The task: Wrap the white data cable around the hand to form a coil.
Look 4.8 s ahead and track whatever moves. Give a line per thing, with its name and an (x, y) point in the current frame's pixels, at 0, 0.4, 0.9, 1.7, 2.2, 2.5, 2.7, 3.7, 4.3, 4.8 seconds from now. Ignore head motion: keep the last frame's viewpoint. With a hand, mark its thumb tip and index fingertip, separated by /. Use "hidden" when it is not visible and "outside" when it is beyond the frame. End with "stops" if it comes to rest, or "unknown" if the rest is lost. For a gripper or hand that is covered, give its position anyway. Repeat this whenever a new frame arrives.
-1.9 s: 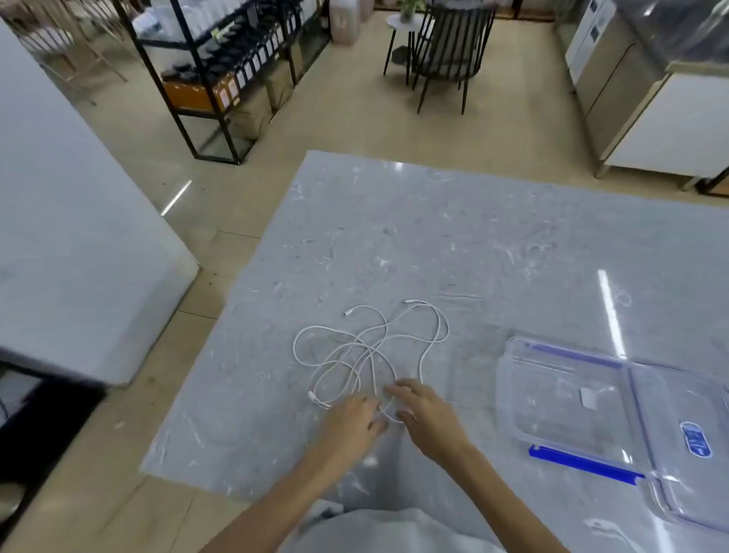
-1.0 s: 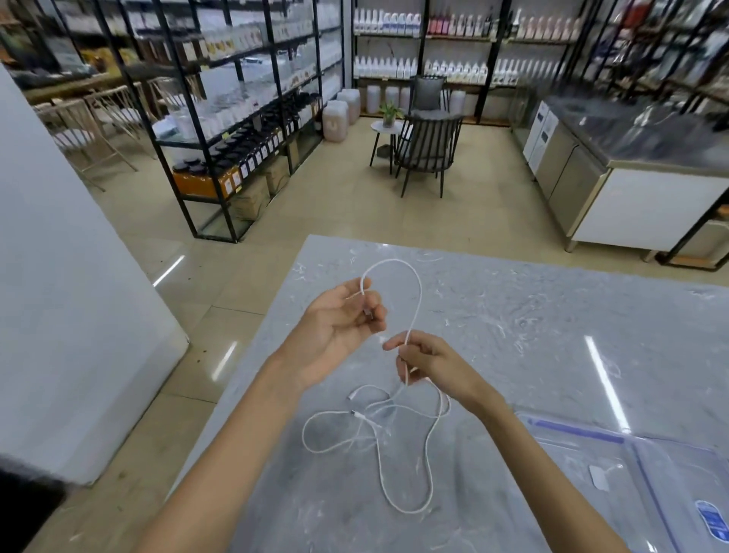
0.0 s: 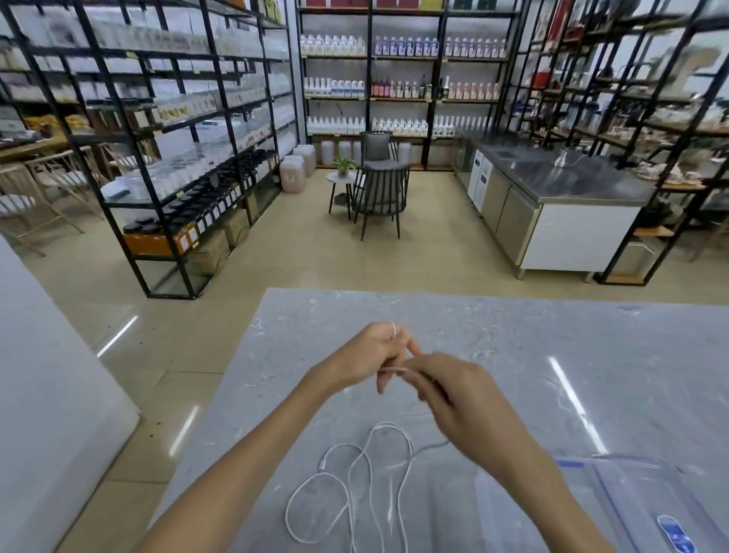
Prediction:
long white data cable: (406, 439) (432, 425) (376, 380) (413, 342) (377, 336) (417, 354) (407, 328) (384, 331) (398, 365) (414, 359)
left hand: (406, 332)/(409, 359) (418, 290)/(420, 355) (390, 313)/(404, 331) (407, 287)/(415, 356) (395, 307)/(405, 330) (408, 292)/(430, 379) (390, 269)/(436, 343) (400, 301)/(400, 333) (410, 312)/(431, 357) (417, 304)/(459, 362)
right hand: (406, 373)/(394, 378) (432, 289)/(426, 295) (377, 398)/(366, 397) (419, 292)/(418, 297) (388, 405)/(372, 401) (430, 305)/(427, 310) (410, 325)/(405, 327) (435, 338)/(428, 305) (415, 357)/(404, 353) (422, 338)/(415, 330)

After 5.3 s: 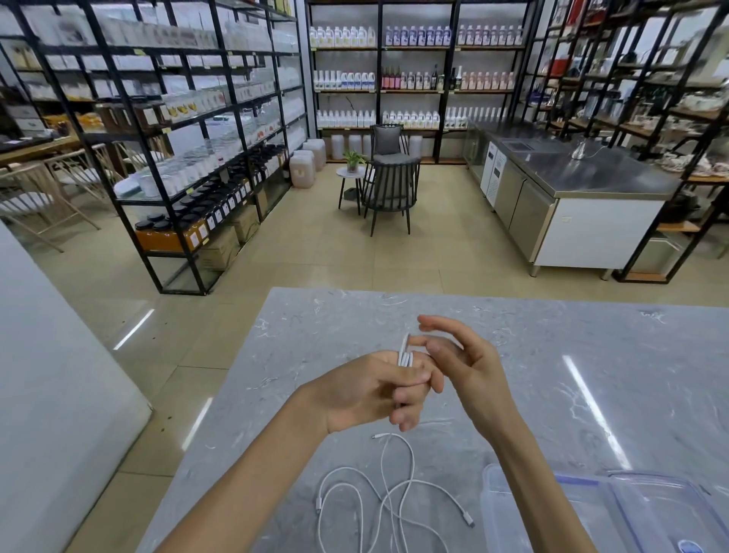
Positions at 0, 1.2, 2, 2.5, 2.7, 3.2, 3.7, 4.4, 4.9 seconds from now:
long white data cable: (406, 358) (423, 367) (434, 381) (408, 377) (385, 356) (436, 391) (375, 362) (371, 369) (411, 429)
left hand: (432, 374)/(440, 390) (408, 299)/(439, 382) (412, 304)/(456, 391) (385, 304)/(434, 378) (362, 294)/(409, 341) (415, 314)/(458, 406) (358, 301)/(402, 358) (358, 313)/(395, 361) (441, 383)/(448, 437)
right hand: (430, 344)/(417, 321) (416, 316)/(415, 320) (431, 336)/(427, 338) (404, 371)/(403, 376) (383, 434)/(373, 444) (434, 337)/(434, 338) (408, 420)/(399, 416) (382, 451)/(370, 436) (419, 381)/(400, 387)

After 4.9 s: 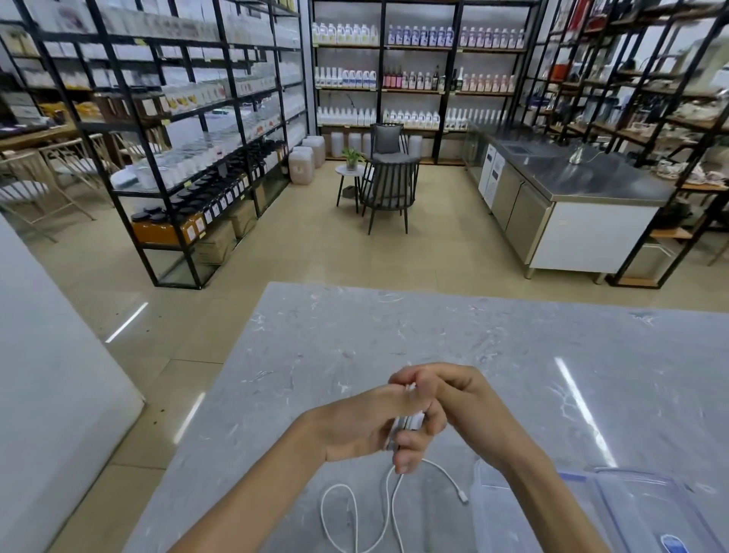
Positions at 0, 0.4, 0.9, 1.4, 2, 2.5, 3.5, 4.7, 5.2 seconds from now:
long white data cable: (407, 420) (396, 412) (391, 382) (401, 373) (398, 410) (439, 428) (504, 417) (487, 434) (493, 430)
left hand: (437, 375)/(442, 428) (429, 428)/(427, 457) (421, 388)/(403, 414) (425, 363)/(408, 404) (412, 382)/(400, 398) (432, 412)/(440, 416) (482, 401)/(487, 400) (488, 435)/(496, 400) (478, 425)/(487, 422)
right hand: (415, 373)/(397, 379) (418, 396)/(393, 386) (416, 381)/(400, 366) (422, 372)/(410, 358) (416, 397)/(406, 381) (456, 416)/(447, 425) (511, 399)/(500, 386) (496, 413)/(476, 408) (500, 407)/(480, 396)

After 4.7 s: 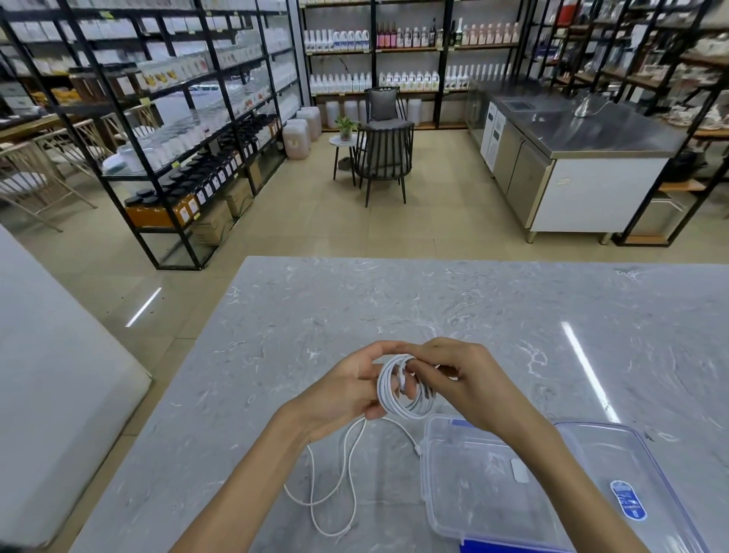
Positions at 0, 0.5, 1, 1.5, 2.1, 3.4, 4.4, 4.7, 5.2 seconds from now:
long white data cable: (404, 385) (408, 381) (405, 380) (375, 372) (378, 379) (378, 359) (392, 384) (395, 381) (397, 389)
left hand: (404, 386)/(418, 353) (389, 376)/(405, 374) (375, 367)/(388, 370) (342, 339)/(359, 347) (352, 338)/(364, 352) (342, 323)/(359, 333) (364, 343)/(376, 358) (364, 347)/(382, 360) (351, 361)/(366, 370)
right hand: (414, 365)/(394, 360) (418, 359)/(398, 349) (409, 359)/(398, 342) (389, 360)/(384, 344) (396, 372)/(381, 372) (408, 369)/(404, 363) (388, 404)/(392, 364) (381, 408)/(394, 354) (410, 377)/(402, 361)

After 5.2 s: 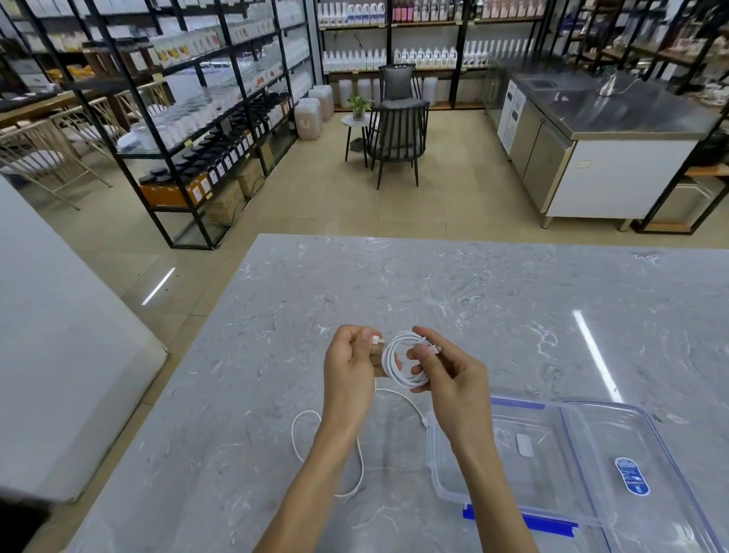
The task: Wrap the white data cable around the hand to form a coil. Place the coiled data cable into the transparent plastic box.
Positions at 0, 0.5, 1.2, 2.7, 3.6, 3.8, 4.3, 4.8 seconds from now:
long white data cable: (408, 358) (425, 367) (454, 424) (471, 373) (483, 421) (487, 425) (458, 425) (459, 437)
left hand: (363, 330)/(377, 339) (401, 362)/(403, 363) (437, 407)/(442, 418) (456, 375)/(469, 377) (462, 427)/(478, 427) (462, 433)/(469, 432) (432, 419)/(428, 393) (432, 424)/(430, 404)
right hand: (420, 347)/(413, 330) (432, 357)/(430, 332) (457, 425)/(454, 396) (515, 334)/(497, 331) (494, 427)/(479, 420) (499, 426)/(483, 418) (473, 425)/(457, 420) (481, 429)/(475, 431)

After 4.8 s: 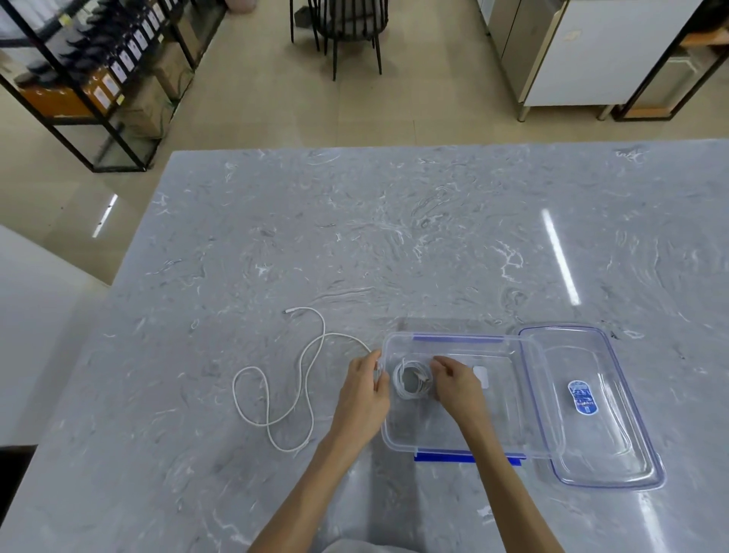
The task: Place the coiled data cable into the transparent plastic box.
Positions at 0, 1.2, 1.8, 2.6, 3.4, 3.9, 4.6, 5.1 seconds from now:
long white data cable: (412, 377) (388, 379) stops
off-white data cable: (301, 382) (300, 377) (35, 204) outside outside hidden hidden outside
left hand: (383, 371)/(381, 348) (285, 310)/(288, 306) (110, 49)/(128, 33) outside outside outside/(29, 124) outside/(107, 106) outside/(98, 91)
right hand: (436, 366)/(430, 366) (320, 315)/(323, 316) (104, 193)/(95, 208) (100, 79)/(35, 127) (49, 109)/(67, 191) outside outside (48, 250)/(74, 245)

